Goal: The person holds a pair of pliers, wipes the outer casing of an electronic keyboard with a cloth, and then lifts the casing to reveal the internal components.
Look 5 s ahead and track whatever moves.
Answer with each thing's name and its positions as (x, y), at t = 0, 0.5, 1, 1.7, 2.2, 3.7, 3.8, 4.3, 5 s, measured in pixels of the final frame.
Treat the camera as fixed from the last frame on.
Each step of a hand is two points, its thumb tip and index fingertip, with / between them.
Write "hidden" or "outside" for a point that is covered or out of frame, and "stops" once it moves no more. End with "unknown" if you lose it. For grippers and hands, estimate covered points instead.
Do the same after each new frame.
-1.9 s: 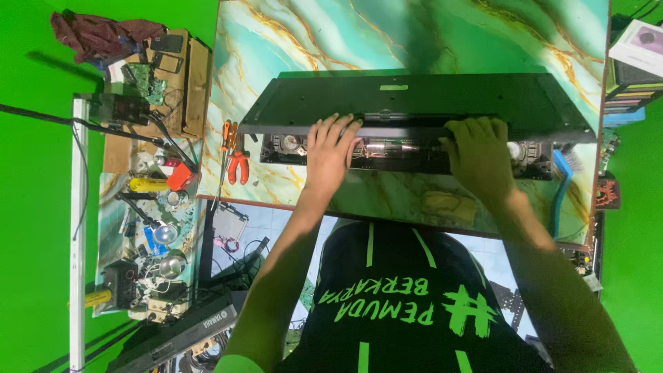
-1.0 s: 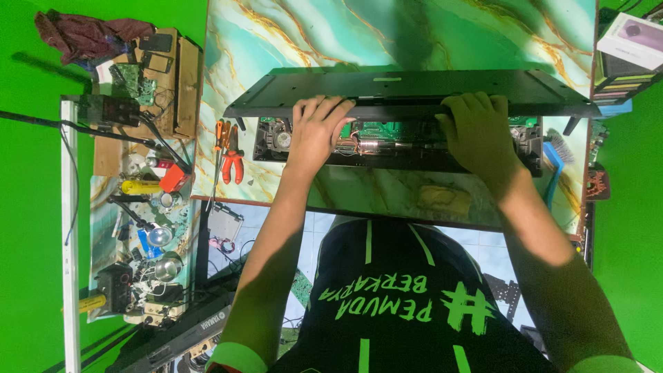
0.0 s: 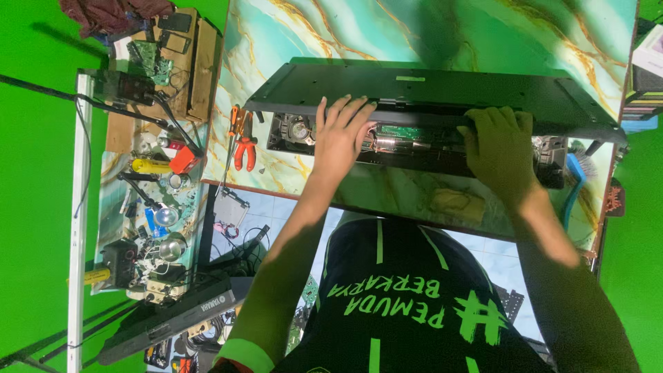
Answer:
black electronic keyboard: (425, 106) (428, 112) (427, 116) (419, 125) (428, 124) (425, 102) (417, 90) (429, 72) (423, 91)
left hand: (371, 123)/(373, 103) (389, 181)/(387, 167) (385, 175)/(388, 161) (346, 155)/(339, 138) (352, 150)/(310, 140) (378, 145)/(360, 140) (371, 135)/(352, 129) (368, 63)/(364, 42) (412, 81)/(437, 76)
right hand: (461, 127)/(468, 117) (466, 117)/(474, 109) (461, 145)/(467, 133) (445, 177)/(452, 167) (507, 157)/(546, 136) (422, 78)/(453, 54) (429, 75)/(461, 60) (431, 119)/(446, 111) (375, 177)/(389, 155)

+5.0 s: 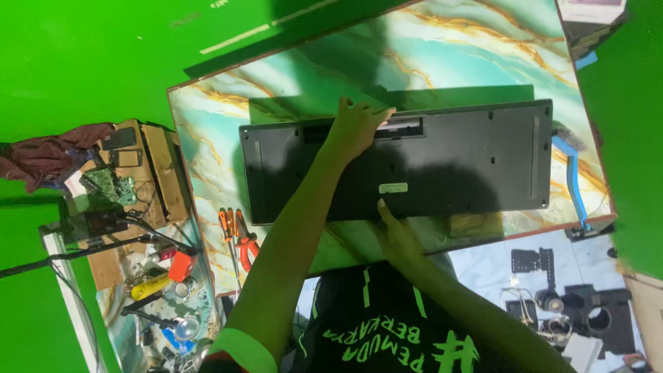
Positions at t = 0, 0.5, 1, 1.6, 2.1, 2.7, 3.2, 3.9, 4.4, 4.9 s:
black electronic keyboard: (398, 164) (398, 152) (398, 158) (428, 187) stops
left hand: (371, 121)/(392, 107) (365, 122)/(378, 109) (378, 164)/(364, 132) (377, 231)/(363, 205) (381, 224)/(366, 194) (367, 220)/(365, 192) (362, 216)/(368, 189) (405, 206)/(404, 149) (414, 166)/(385, 119) (427, 154)/(396, 120)
right hand: (375, 225)/(378, 198) (374, 214)/(374, 204) (385, 212)/(399, 209) (450, 213)/(444, 176) (432, 210)/(426, 171) (431, 206)/(425, 168) (432, 207)/(432, 167) (458, 183)/(454, 151) (469, 174)/(458, 149) (455, 185)/(453, 157)

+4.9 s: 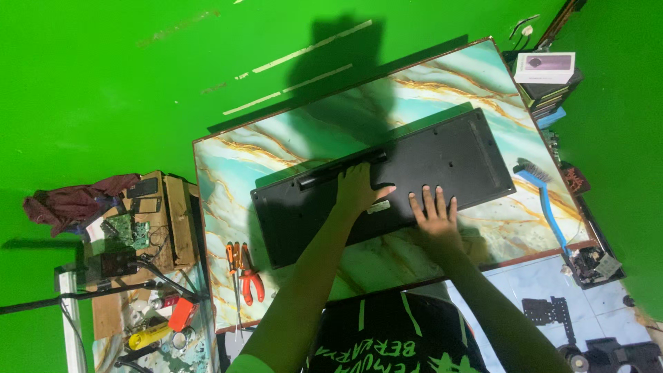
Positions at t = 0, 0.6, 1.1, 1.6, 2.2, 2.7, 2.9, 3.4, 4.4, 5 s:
left hand: (392, 192)/(365, 166) (389, 208)/(371, 178) (382, 257)/(365, 215) (357, 263)/(340, 220) (336, 210)/(318, 198) (336, 220)/(323, 207) (336, 222)/(324, 208) (357, 278)/(352, 232) (357, 276)/(357, 240) (352, 269)/(354, 244)
right hand: (419, 220)/(413, 194) (417, 239)/(411, 210) (408, 250)/(405, 215) (400, 253)/(387, 214) (361, 261)/(338, 200) (371, 273)/(337, 216) (368, 274)/(337, 216) (376, 270)/(363, 224) (383, 269)/(370, 234) (389, 262)/(372, 244)

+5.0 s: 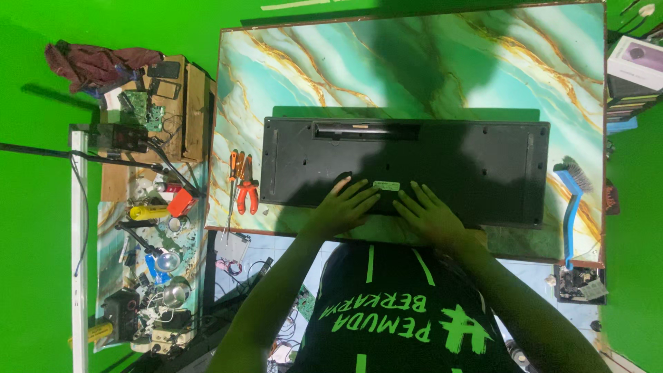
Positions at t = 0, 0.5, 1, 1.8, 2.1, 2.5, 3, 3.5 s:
left hand: (366, 218)/(377, 195) (367, 218)/(380, 202) (370, 219)/(377, 202) (366, 234)/(372, 210) (364, 234)/(370, 215) (367, 236)/(374, 215) (369, 237)/(367, 219) (300, 199)/(311, 194)
right hand: (406, 224)/(396, 202) (410, 227)/(399, 205) (413, 219)/(400, 193) (412, 217)/(394, 188) (409, 221)/(396, 191) (406, 226)/(397, 192) (408, 213)/(398, 190) (426, 219)/(447, 195)

